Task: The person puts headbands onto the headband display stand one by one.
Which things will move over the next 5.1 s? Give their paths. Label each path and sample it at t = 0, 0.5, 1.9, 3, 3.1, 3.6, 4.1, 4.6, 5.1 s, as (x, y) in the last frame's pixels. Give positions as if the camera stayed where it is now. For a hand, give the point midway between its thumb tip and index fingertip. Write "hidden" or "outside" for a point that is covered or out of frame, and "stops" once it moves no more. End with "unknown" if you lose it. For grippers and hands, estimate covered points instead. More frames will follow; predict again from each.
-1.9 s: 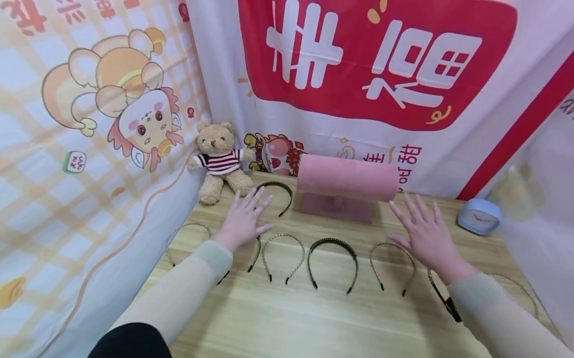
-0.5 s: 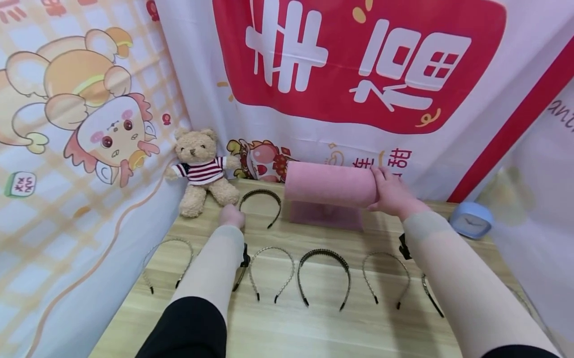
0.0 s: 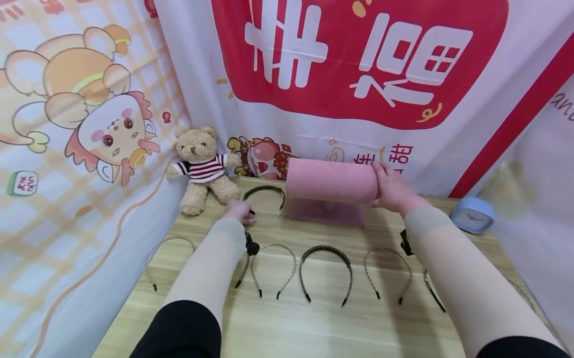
dark braided headband: (265, 187) hidden (251, 166) (263, 182) (266, 181) (277, 176) (301, 166) (306, 161) (305, 178)

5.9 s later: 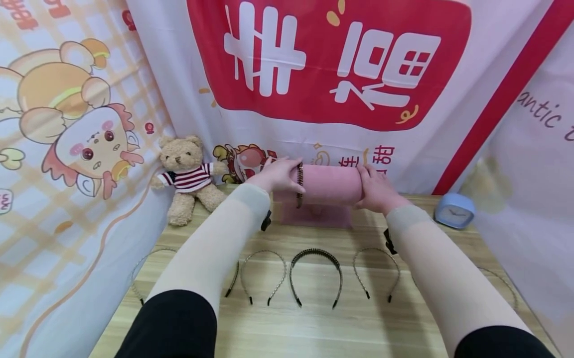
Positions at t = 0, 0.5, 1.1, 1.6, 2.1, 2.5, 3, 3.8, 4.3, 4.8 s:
dark braided headband: (300, 178) (325, 179) (338, 178) stops
thin pearl headband: (160, 249) (160, 249) (160, 249) (160, 249) (160, 249) (160, 249) (158, 249) (152, 230) (162, 202) (202, 194)
left hand: (301, 173) (325, 175) (336, 175) (324, 169) (219, 197) (163, 237) (144, 252) (144, 230) (173, 199) (217, 175)

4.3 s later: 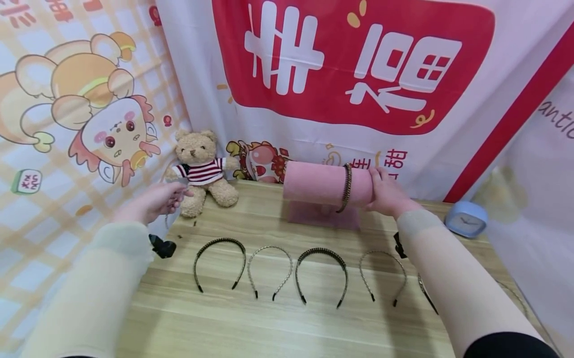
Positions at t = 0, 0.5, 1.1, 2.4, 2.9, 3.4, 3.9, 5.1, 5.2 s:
thin pearl headband: (180, 193) (218, 187) (265, 182) (303, 165) (301, 168) (301, 179) (310, 178) (339, 183) (339, 183)
left hand: (188, 191) (231, 170) (266, 165) (302, 164) (299, 168) (304, 173) (311, 174) (341, 172) (341, 172)

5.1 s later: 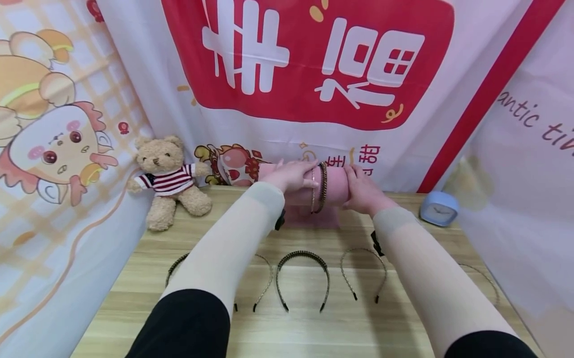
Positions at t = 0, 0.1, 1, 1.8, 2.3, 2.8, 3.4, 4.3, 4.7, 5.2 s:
dark braided headband: (178, 261) (178, 261) (178, 261) (178, 261) (194, 252) (185, 232) (184, 216) (238, 185) (252, 181) (264, 178)
left hand: (314, 172) (315, 172) (262, 171) (182, 252) (185, 255) (174, 235) (194, 207) (238, 168) (250, 163) (264, 171)

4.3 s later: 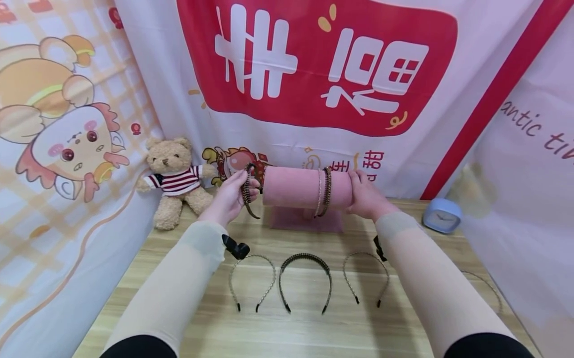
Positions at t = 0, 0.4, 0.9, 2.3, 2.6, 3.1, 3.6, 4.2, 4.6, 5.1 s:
dark braided headband: (246, 186) (259, 182) (271, 180) (281, 184) (292, 183) (308, 185) (314, 184) stops
left hand: (245, 170) (257, 165) (270, 173) (282, 179) (292, 178) (308, 178) (313, 176) (303, 164) (244, 182) (240, 249)

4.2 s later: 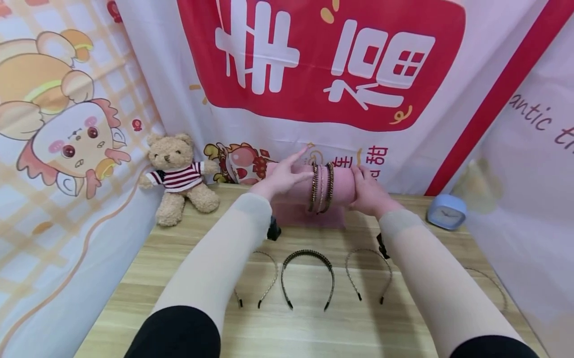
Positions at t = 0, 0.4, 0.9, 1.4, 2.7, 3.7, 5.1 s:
twisted pearl headband: (261, 252) (261, 252) (261, 252) (252, 253) (250, 232) (246, 215) (272, 177)
left hand: (305, 160) (246, 178) (242, 246) (243, 253) (249, 228) (246, 200) (271, 158)

